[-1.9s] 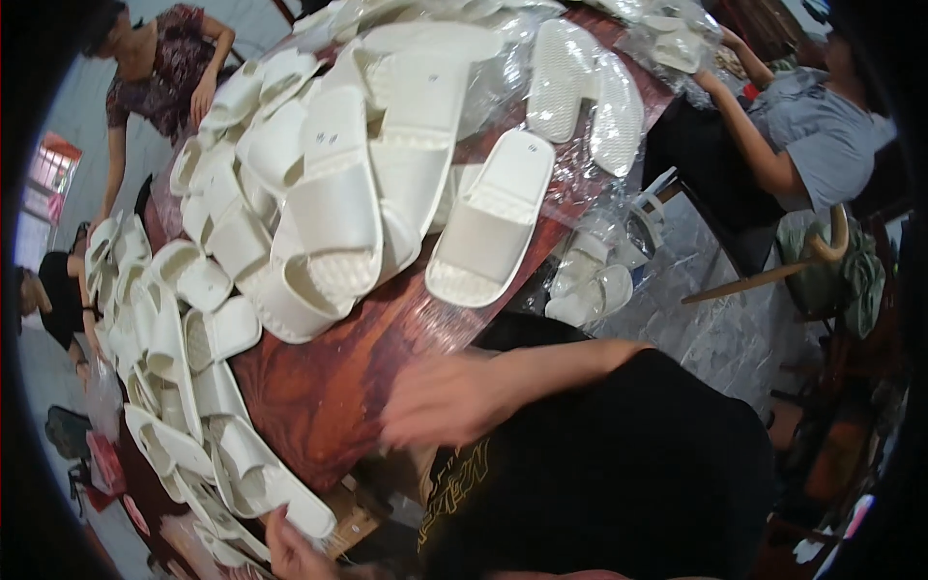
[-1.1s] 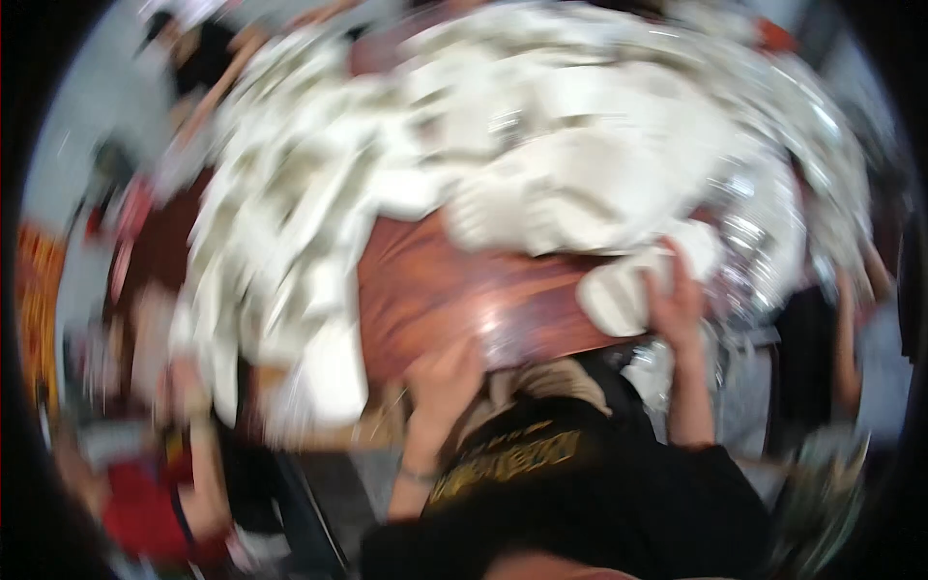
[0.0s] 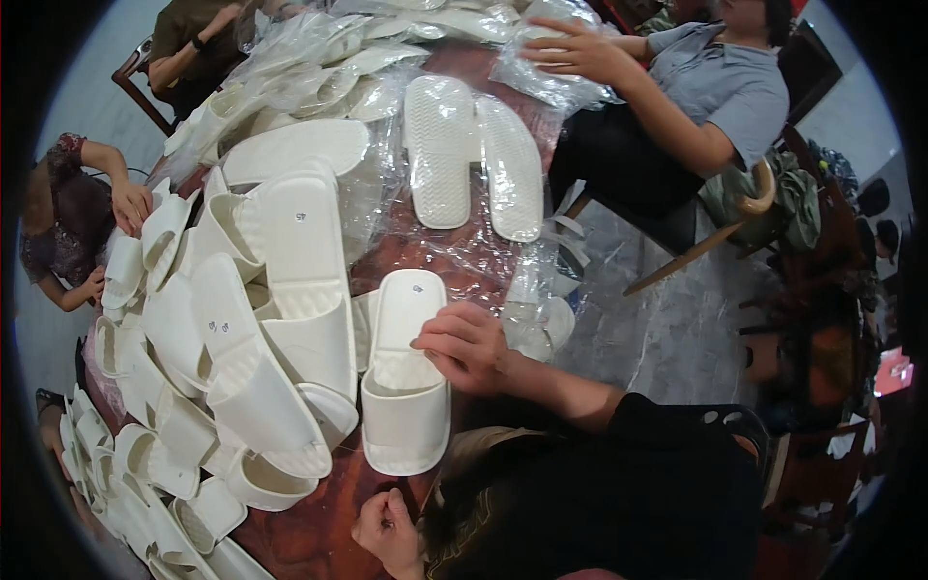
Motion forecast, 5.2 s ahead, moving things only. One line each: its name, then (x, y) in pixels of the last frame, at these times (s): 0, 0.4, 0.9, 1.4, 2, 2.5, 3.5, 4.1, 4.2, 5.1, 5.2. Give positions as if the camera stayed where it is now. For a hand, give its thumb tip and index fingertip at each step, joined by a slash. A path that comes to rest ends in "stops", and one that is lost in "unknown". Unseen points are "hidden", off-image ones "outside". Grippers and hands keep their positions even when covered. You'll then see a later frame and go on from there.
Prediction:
white slipper with one size 40 sticker: (406, 371) (404, 372) (399, 373) (399, 374) (399, 380) (401, 383) (366, 491) outside outside (334, 571) (335, 572)
white slipper with two size 40 stickers: (258, 370) (258, 370) (258, 370) (258, 370) (258, 370) (258, 370) (276, 426) (322, 546) (305, 549) (322, 539) (320, 539)
white slipper with size 41 sticker: hidden hidden hidden hidden hidden hidden (274, 498) (274, 498) (274, 498) (155, 365) (170, 410)
left hand: (391, 492)/(389, 493) (397, 477)/(395, 483) (398, 478)/(396, 483) (393, 478)/(390, 483) (378, 478)/(378, 481) (378, 476)/(376, 479) (402, 497)/(355, 495) (352, 566)/(336, 576) (341, 561)/(315, 574) (329, 531)/(290, 550) (322, 534)/(287, 553)
right hand: (434, 349)/(423, 341) (431, 337)/(424, 333) (427, 333)/(422, 329) (426, 334)/(420, 328) (421, 337)/(416, 334) (423, 342)/(418, 338) (332, 429)/(295, 420) (377, 550)/(354, 540) (371, 547)/(349, 533) (131, 311)/(126, 304) (146, 361)/(132, 356)

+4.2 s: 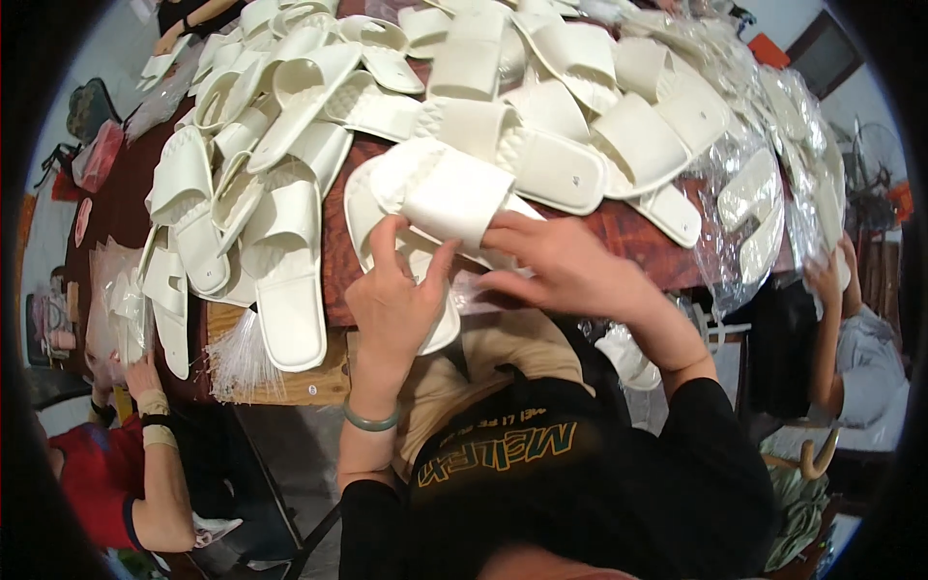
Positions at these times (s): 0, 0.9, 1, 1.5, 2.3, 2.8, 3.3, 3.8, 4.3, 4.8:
white slipper with one size 40 sticker: (399, 258) (408, 252) (407, 254) (409, 243) stops
white slipper with two size 40 stickers: (461, 200) (474, 218) stops
white slipper with size 41 sticker: (505, 154) (511, 35) (494, 53) (492, 73) stops
thin clear plastic loop fastener: hidden hidden hidden hidden (471, 328) (435, 300) (400, 261) (384, 305) hidden hidden
left hand: (447, 250)/(406, 227) (470, 229)/(403, 199) (458, 224)/(398, 196) (362, 250)/(373, 206) (482, 365)/(509, 373) (416, 284)/(452, 288) (409, 234)/(432, 235) (360, 200)/(349, 211) (357, 163)/(351, 166) (353, 176)/(351, 176)
right hand: (500, 271)/(506, 243) (546, 6)/(545, 0) (526, 25)/(519, 12) (472, 232)/(447, 180) (436, 259)/(438, 245) (472, 321)/(438, 305) (417, 311)/(400, 297) (422, 280)/(419, 267) (429, 286)/(424, 272) (513, 290)/(501, 282)

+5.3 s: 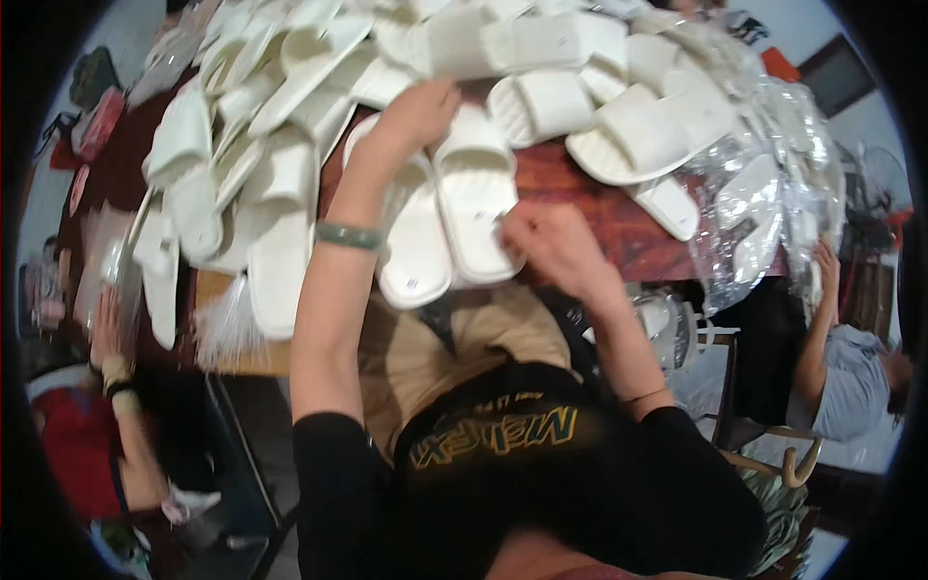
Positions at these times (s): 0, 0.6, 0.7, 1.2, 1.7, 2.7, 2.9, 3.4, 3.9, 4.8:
left hand: (447, 96)/(440, 97) (442, 119)/(435, 133) (439, 104)/(433, 117) (436, 112)/(437, 123) (442, 112)/(439, 124) (441, 102)/(447, 113) (457, 90)/(461, 101) (448, 117)/(438, 124) (458, 128)/(459, 141) (414, 96)/(422, 103)
right hand: (502, 228)/(509, 237) (482, 227)/(501, 236) (482, 207)/(498, 217) (473, 212)/(482, 222) (494, 236)/(484, 259) (473, 183)/(484, 191) (475, 179)/(487, 186) (466, 189)/(475, 190) (468, 193)/(476, 192) (479, 181)/(493, 193)

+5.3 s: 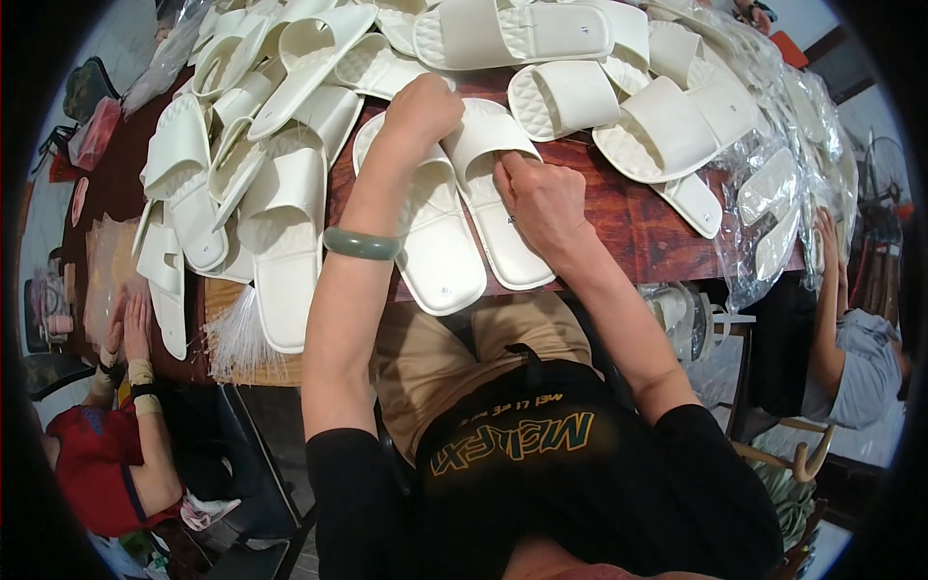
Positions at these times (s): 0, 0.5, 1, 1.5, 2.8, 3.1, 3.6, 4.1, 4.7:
thin clear plastic loop fastener: hidden hidden (440, 78) (447, 81) (460, 73) (469, 75) (483, 86) (491, 75) (487, 77)
left hand: (451, 95)/(445, 106) (463, 89)/(469, 102) (438, 66)/(448, 71) (433, 69)/(442, 71) (440, 70)/(451, 68) (453, 76)/(466, 71) (469, 81)/(475, 88) stops
right hand: (500, 168)/(514, 176) (489, 170)/(501, 175) (448, 88)/(444, 76) (464, 95)/(458, 95) (483, 87)/(479, 76) (486, 86)/(484, 77) (500, 88)/(496, 80) stops

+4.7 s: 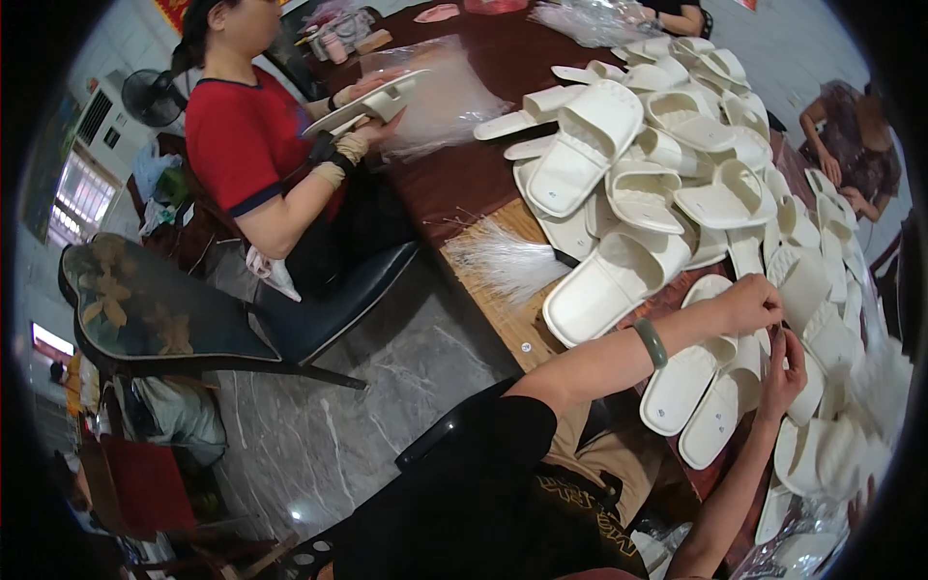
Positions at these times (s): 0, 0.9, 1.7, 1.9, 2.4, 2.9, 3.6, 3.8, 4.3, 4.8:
white slipper with one size 40 sticker: (690, 365) (690, 365) (690, 365) (690, 365) (690, 365) (690, 365) (676, 339) (660, 329) (690, 249) (610, 105)
white slipper with two size 40 stickers: (726, 399) (726, 399) (726, 399) (726, 399) (726, 399) (726, 399) (726, 399) (715, 382) (739, 342) (659, 143)
left hand: (775, 314)/(771, 317) (772, 329)/(766, 328) (773, 319)/(766, 317) (784, 288)/(784, 295) (734, 474)/(722, 470) (651, 389)/(649, 349) (706, 337)/(673, 330) (689, 334)/(664, 332) (695, 275)/(689, 264) (650, 127)/(632, 118)
right hand: (779, 336)/(779, 327) (780, 344)/(782, 337) (783, 337)/(781, 331) (787, 343)/(785, 338) (760, 343)/(766, 329) (741, 317)/(740, 311) (750, 311)/(742, 310) (769, 310)/(752, 303) (775, 332)/(758, 333) (757, 335)/(745, 341)

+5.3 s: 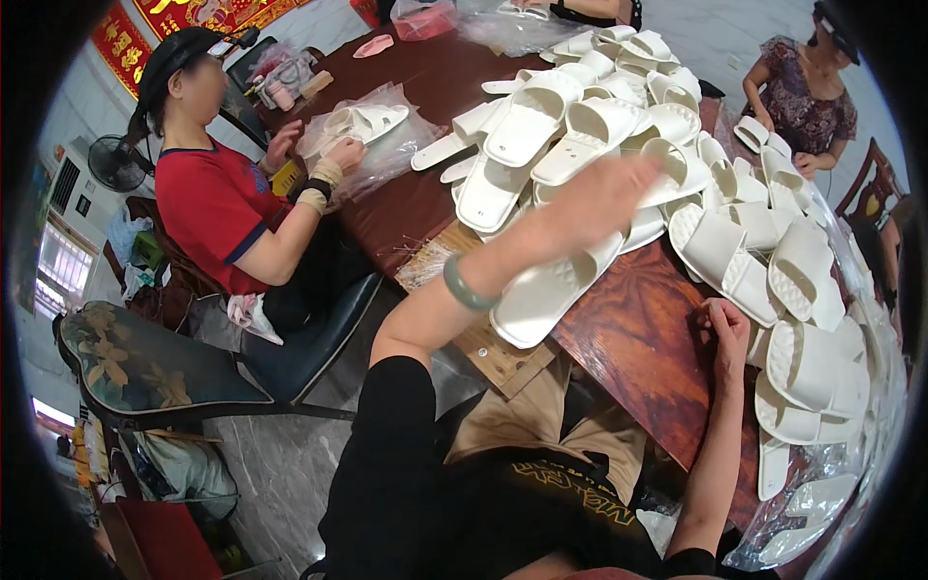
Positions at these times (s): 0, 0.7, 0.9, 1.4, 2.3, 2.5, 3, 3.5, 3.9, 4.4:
white slipper with size 41 sticker: (722, 264) (722, 264) (722, 264) (722, 264) (722, 264) (724, 265) (684, 323) (702, 305) (671, 325) (668, 326)
white slide slipper: (753, 226) (753, 226) (753, 226) (753, 226) (753, 226) (753, 226) (753, 226) (753, 226) (739, 239) (764, 210)
thin clear plastic loop fastener: hidden (630, 326) (639, 316) (631, 304) (678, 385) (665, 404) (698, 356) (718, 319) (729, 296) (733, 299)
left hand: (651, 174)/(651, 176) (595, 270)/(607, 292) (495, 252)/(524, 267) (346, 291)/(395, 270) (732, 262)/(716, 255) (720, 255)/(712, 231) (698, 283)/(693, 272) (692, 282)/(677, 278) (673, 297)/(677, 283) (674, 303)/(683, 282)
right hand: (714, 302)/(704, 310) (644, 335)/(633, 337) (658, 320)/(649, 322) (658, 307)/(656, 307) (691, 357)/(686, 353) (658, 390)/(656, 385) (641, 433)/(637, 428) (778, 348)/(762, 351) (762, 232)/(764, 249) (774, 229)/(775, 243)

